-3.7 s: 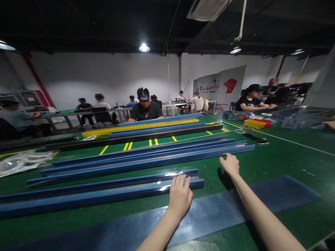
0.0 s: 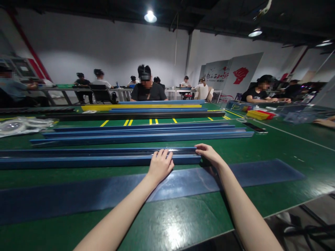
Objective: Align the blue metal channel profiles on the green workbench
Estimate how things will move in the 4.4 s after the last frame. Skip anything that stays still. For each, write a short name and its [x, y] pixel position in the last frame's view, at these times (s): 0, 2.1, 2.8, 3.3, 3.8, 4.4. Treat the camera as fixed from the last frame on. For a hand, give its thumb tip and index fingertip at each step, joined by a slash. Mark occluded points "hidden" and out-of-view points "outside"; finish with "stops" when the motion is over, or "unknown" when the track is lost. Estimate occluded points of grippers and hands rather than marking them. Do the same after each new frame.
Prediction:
right hand: [196, 152]/[194, 148] [196, 148]/[197, 152] [195, 150]/[196, 154] [196, 151]/[197, 155] stops

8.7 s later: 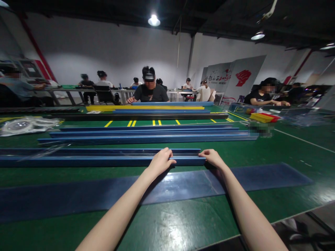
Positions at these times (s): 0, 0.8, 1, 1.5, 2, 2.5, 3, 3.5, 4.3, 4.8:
right hand: [199, 154]/[200, 158] [199, 154]/[200, 158] [200, 153]/[201, 158] [193, 151]/[196, 158] [183, 162]/[183, 160] [202, 147]/[203, 158] [200, 151]/[202, 156] [202, 150]/[203, 152] [200, 156]/[202, 158] [200, 160]/[203, 161]

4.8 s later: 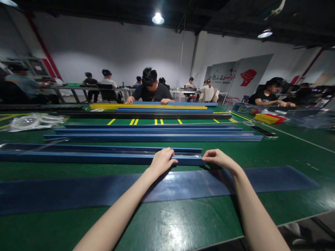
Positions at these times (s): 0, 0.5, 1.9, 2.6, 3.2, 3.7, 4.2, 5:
right hand: [202, 160]/[205, 161] [200, 156]/[201, 158] [201, 149]/[204, 152] [200, 152]/[203, 155] [202, 152]/[203, 156] stops

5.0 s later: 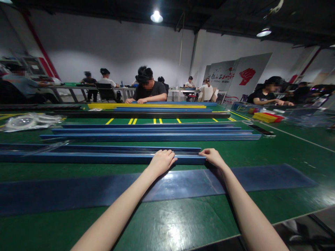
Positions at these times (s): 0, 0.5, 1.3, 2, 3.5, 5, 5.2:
right hand: [200, 153]/[201, 157] [199, 154]/[201, 158] [199, 153]/[200, 158] [200, 154]/[201, 157] [199, 153]/[201, 157] [181, 159]/[181, 161] [183, 158]/[182, 160]

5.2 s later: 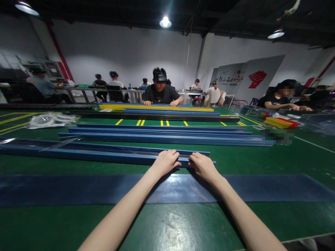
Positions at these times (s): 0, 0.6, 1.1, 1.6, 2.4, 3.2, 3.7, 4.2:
long blue channel profile: [111, 154] [114, 154] [117, 155] stops
right hand: [191, 162]/[190, 164] [207, 161]/[206, 164] [202, 162]/[207, 164] [198, 163]/[204, 164] stops

